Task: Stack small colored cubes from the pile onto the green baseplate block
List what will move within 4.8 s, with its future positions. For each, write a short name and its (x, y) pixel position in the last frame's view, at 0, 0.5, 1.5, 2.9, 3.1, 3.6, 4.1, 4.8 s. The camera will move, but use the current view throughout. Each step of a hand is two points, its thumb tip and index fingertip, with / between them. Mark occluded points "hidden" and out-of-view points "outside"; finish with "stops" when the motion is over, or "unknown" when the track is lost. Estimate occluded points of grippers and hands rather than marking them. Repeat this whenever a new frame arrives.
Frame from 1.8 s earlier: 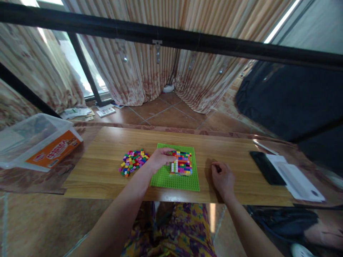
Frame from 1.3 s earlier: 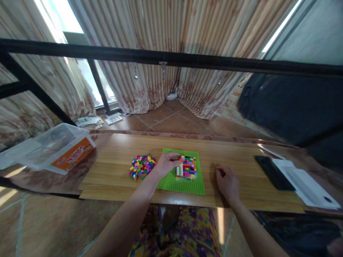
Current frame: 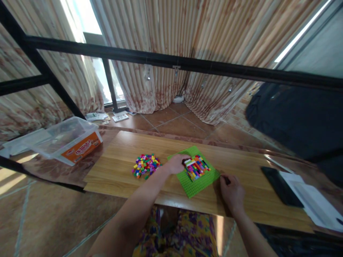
green baseplate with multicolored block: (193, 171) (184, 171) stops
lavender cube: hidden hidden hidden (148, 173) (146, 173) (151, 168) (154, 164) (180, 158)
left hand: (183, 168)/(193, 165) (173, 166)/(180, 169) (150, 171)/(153, 169) (151, 172)/(151, 172) (152, 173)/(151, 174) (152, 170)/(155, 172) (156, 164)/(159, 164) (182, 158)/(185, 156)

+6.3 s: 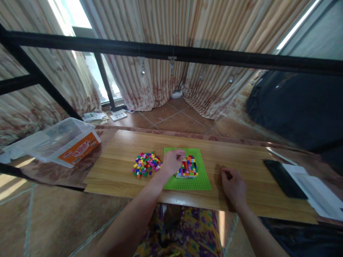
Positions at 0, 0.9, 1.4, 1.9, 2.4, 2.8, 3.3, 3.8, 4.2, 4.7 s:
lavender cube: hidden hidden (142, 169) (152, 168) (173, 157) (180, 155) stops
left hand: (183, 157)/(187, 154) (143, 174)/(145, 171) (143, 169)/(144, 170) (153, 170)/(151, 167) (172, 158)/(176, 159) (179, 154)/(183, 156) (179, 155)/(183, 157) (179, 155)/(183, 159) (164, 155)/(168, 153) (143, 180)/(147, 176)

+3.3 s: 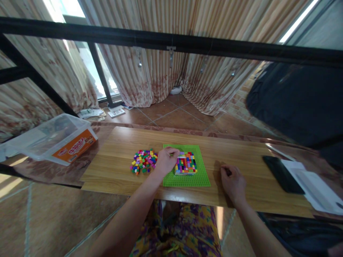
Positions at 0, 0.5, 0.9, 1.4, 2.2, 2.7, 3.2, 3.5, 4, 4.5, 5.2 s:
green cube: hidden hidden hidden hidden (153, 160) (172, 153) (175, 154) stops
left hand: (177, 151)/(182, 154) (177, 152)/(182, 156) (162, 152)/(166, 150) (141, 177)/(145, 174) (153, 163)/(155, 162) (171, 154)/(175, 153) (175, 155)/(177, 150) (176, 157)/(177, 154) (178, 156)/(179, 153) (179, 157)/(179, 154) (176, 151)/(175, 160)

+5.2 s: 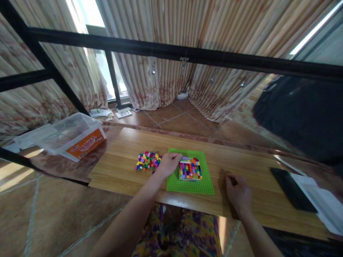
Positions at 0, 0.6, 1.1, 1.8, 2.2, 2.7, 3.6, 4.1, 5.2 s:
left hand: (182, 155)/(180, 164) (181, 156)/(182, 166) (151, 166)/(157, 165) (155, 164)/(157, 166) (162, 161)/(164, 165) (188, 159)/(189, 161) (191, 161)/(192, 159) (191, 160)/(192, 158) (151, 169)/(155, 165)

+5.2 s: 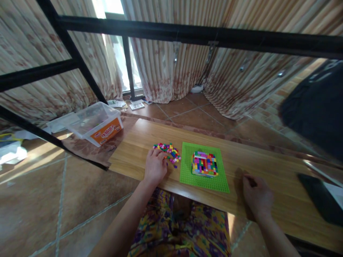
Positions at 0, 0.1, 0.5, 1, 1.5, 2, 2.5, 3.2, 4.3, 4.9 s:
purple cube: hidden hidden hidden hidden hidden (155, 158) (156, 158) (159, 153) (201, 153) (199, 152)
left hand: (165, 160)/(169, 157) (162, 159)/(166, 155) (155, 160)/(159, 157) (153, 162)/(156, 155) (147, 161)/(152, 153) (155, 161)/(157, 152) (158, 159)/(158, 152) (162, 154)/(165, 148) (198, 154)/(205, 152) (196, 155)/(200, 146)

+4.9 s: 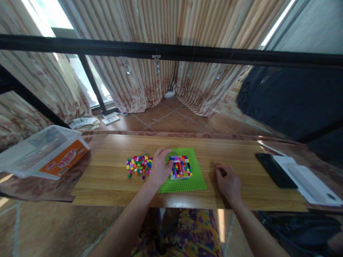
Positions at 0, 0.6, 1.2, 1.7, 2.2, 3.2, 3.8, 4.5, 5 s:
purple cube: hidden hidden hidden hidden hidden (127, 166) (175, 161) (177, 157) (175, 157)
left hand: (170, 161)/(173, 151) (174, 156)/(178, 153) (175, 153)/(178, 155) (181, 156)/(181, 153) (127, 168)/(130, 162) (131, 168)/(133, 164) (173, 163)/(179, 161) (179, 160)/(181, 155) (179, 160)/(179, 155)

